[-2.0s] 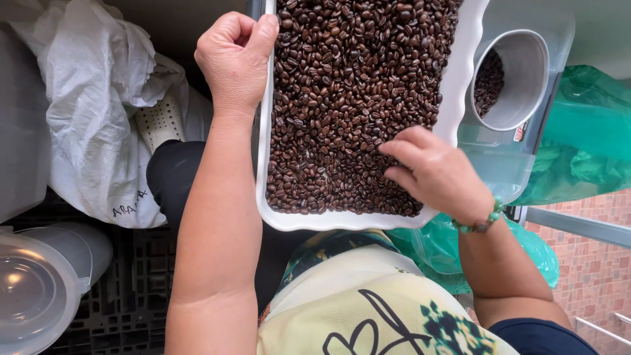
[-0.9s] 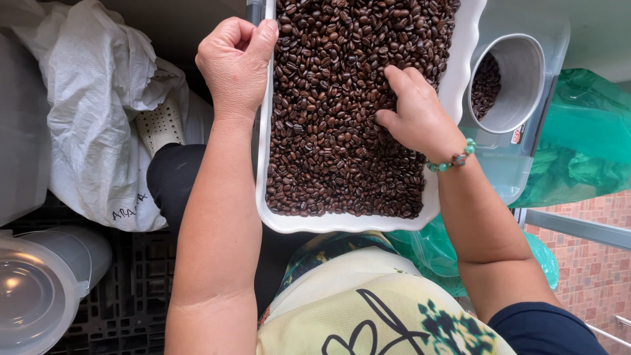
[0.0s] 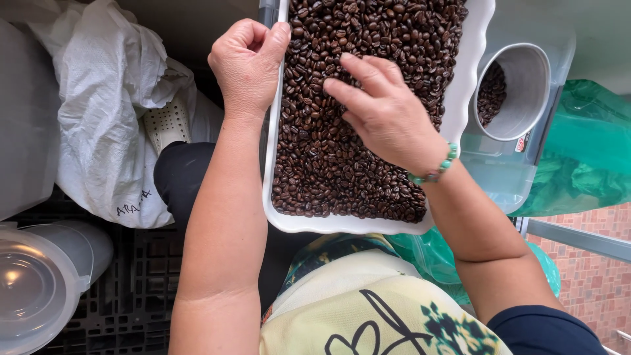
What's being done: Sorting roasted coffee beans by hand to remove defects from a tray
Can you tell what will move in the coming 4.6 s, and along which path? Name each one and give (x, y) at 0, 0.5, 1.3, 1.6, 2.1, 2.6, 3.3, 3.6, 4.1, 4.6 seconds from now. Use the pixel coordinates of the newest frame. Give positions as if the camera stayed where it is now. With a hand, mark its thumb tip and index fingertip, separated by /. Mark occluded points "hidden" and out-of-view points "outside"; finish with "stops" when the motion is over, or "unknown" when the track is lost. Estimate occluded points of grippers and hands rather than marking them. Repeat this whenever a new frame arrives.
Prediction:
right hand: (351, 109)/(331, 86) (413, 79)/(394, 71) (402, 85)/(394, 70) (399, 91)/(391, 72) (384, 131)/(369, 128) (428, 92)/(423, 68) (401, 68)/(402, 62) (433, 61)/(431, 67) (524, 101)/(519, 81) (418, 99)/(429, 60)

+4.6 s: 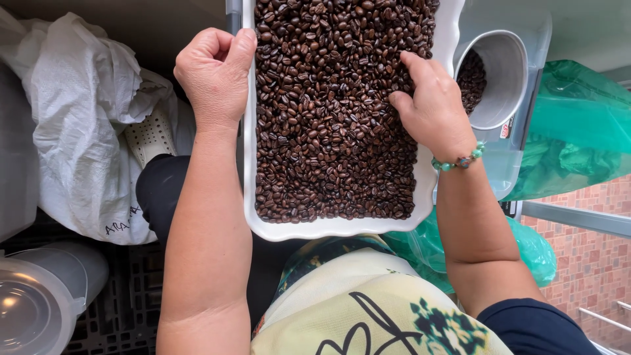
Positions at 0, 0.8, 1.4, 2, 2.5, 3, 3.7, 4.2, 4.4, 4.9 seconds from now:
left hand: (248, 29)/(237, 62) (248, 30)/(237, 62) (249, 29)/(238, 60) (249, 27)/(240, 58) (250, 27)/(241, 60) (250, 28)/(239, 60) (255, 63)/(244, 48) (305, 118)/(274, 88) (281, 99)/(268, 92) (294, 69)/(305, 68)
right hand: (397, 94)/(405, 54) (380, 101)/(370, 69) (392, 94)/(399, 53) (369, 101)/(360, 52) (322, 121)/(308, 114) (376, 83)/(368, 69) (368, 79)/(370, 57) (367, 79)/(369, 61) (367, 80)/(370, 63) (376, 78)/(371, 56)

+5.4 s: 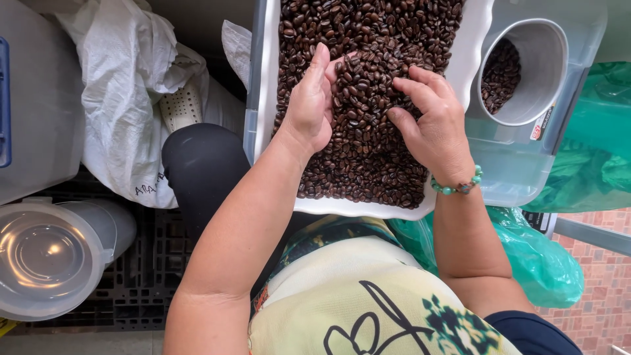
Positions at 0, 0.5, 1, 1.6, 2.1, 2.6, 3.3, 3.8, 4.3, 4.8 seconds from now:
handful of roasted coffee beans: (361, 83) (362, 84) (377, 94) (339, 119) (358, 100) (364, 96) (369, 95) (368, 96) (366, 95) (365, 90)
left hand: (322, 46)/(368, 52) (324, 45)/(375, 55) (354, 63)/(384, 54) (302, 99)/(305, 89) (330, 54)/(353, 62) (330, 51)/(358, 52) (333, 51)/(366, 54) (336, 50)/(382, 62) (334, 49)/(384, 66) (327, 47)/(383, 57)
right hand: (395, 109)/(396, 79) (399, 101)/(396, 76) (405, 95)/(400, 70) (411, 95)/(407, 65) (413, 98)/(406, 64) (412, 93)/(408, 58) (408, 89)/(403, 65) (403, 93)/(397, 66) (394, 95)/(393, 70) (397, 95)/(397, 69)

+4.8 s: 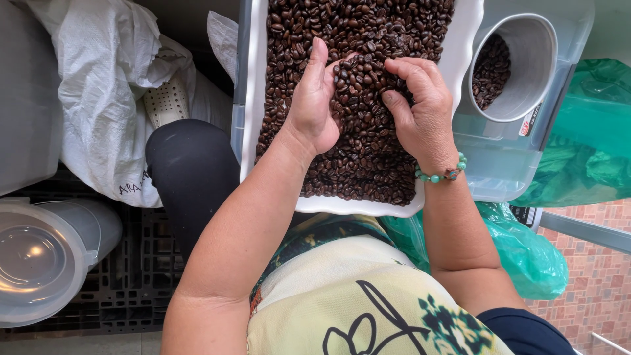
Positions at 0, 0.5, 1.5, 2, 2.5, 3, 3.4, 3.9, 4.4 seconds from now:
handful of roasted coffee beans: (357, 85) (355, 84) (350, 84) (353, 83) (344, 85) hidden hidden hidden hidden
left hand: (317, 39)/(376, 50) (314, 36)/(371, 50) (311, 38)/(370, 39) (314, 40)/(367, 44) (321, 47)/(350, 42) (386, 136)/(377, 113) (391, 197)/(360, 193) (378, 180)/(351, 189) (377, 176)/(360, 177)
right hand: (390, 90)/(389, 63) (399, 92)/(402, 75) (353, 121)/(356, 110) (345, 120)/(347, 118) (453, 83)/(448, 98) (434, 115)/(431, 115) (385, 185)/(379, 181) (424, 120)/(432, 104) (425, 103)/(427, 104)

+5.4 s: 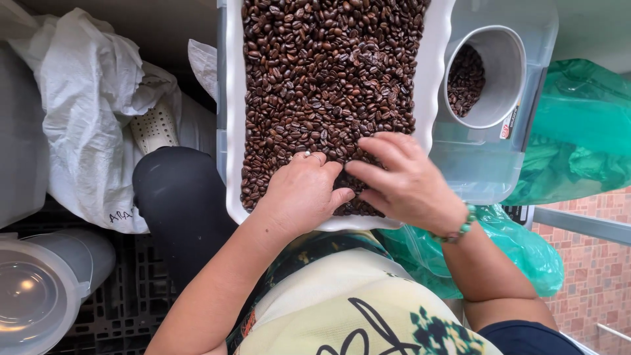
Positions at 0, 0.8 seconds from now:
left hand: (354, 194)/(335, 173) (337, 180)/(320, 166)
right hand: (358, 194)/(350, 166) (357, 88)/(341, 61)

